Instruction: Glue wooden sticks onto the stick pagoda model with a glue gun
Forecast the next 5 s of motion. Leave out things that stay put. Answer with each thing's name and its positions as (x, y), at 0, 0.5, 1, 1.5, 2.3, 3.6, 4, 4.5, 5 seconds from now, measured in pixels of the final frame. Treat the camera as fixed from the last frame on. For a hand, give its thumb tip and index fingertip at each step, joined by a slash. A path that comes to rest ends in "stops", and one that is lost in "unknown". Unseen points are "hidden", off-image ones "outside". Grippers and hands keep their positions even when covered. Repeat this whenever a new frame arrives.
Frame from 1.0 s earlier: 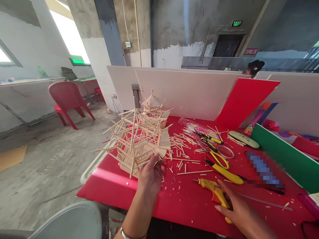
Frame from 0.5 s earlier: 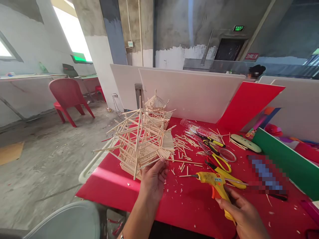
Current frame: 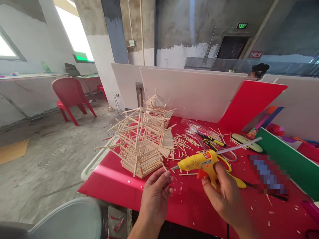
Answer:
yellow hot glue gun: (205, 162) (199, 159) (198, 158) (198, 157) (200, 164) (240, 179) (236, 177) (233, 178) (231, 178)
short wooden stick: (164, 167) (167, 169) (167, 170) (167, 171) (164, 169) (163, 158) (162, 156) (161, 154) (161, 153)
left hand: (170, 173)/(164, 170) (172, 175)/(167, 171) (173, 177)/(169, 173) (174, 179)/(169, 175) (170, 174)/(164, 172) (163, 164)/(160, 162) (163, 161)/(160, 159) (162, 159)/(161, 159) (163, 157)/(159, 156)
right hand: (201, 177)/(204, 170) (198, 166)/(204, 161) (199, 164)/(202, 160) (199, 163)/(202, 158) (202, 170)/(205, 169) (232, 183)/(241, 188) (227, 181)/(237, 187) (226, 182)/(234, 185) (224, 183)/(233, 184)

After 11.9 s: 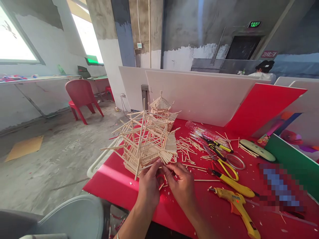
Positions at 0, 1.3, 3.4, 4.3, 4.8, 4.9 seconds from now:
left hand: (162, 160)/(160, 161) (163, 160)/(162, 160) (162, 169)/(161, 170) (161, 159)/(161, 164) stops

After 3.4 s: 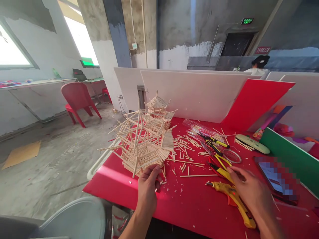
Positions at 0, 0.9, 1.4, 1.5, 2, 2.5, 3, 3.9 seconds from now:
left hand: (159, 166)/(158, 167) (158, 157)/(158, 161) (159, 156)/(159, 163) (158, 157)/(158, 163) (158, 156)/(158, 164) (158, 156)/(159, 163) (158, 156)/(160, 160) (158, 156)/(159, 164)

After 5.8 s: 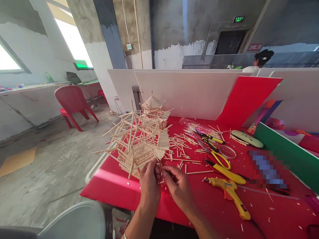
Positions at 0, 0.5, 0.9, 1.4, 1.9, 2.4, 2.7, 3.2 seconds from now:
left hand: (156, 159)/(157, 168) (157, 168)/(158, 168) (162, 171)/(162, 172) (166, 170)/(163, 165) (158, 177)/(160, 179) (154, 185)/(157, 189) (152, 183)/(155, 184) (162, 178)/(166, 179)
right hand: (163, 171)/(158, 168) (178, 178)/(175, 177) (175, 164)/(175, 160) (165, 176)/(165, 180) (182, 172)/(184, 177) (172, 173)/(170, 174) (165, 175)/(165, 176) (172, 169)/(170, 170)

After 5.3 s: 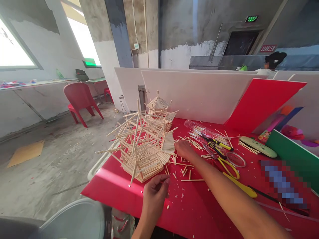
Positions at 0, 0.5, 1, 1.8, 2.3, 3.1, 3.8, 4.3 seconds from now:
left hand: (170, 178)/(170, 179) (160, 162)/(162, 168) (162, 164)/(165, 169) (161, 174)/(160, 174) (175, 196)/(181, 194) (166, 186)/(168, 181) (174, 183)/(174, 192) (177, 184)/(177, 185)

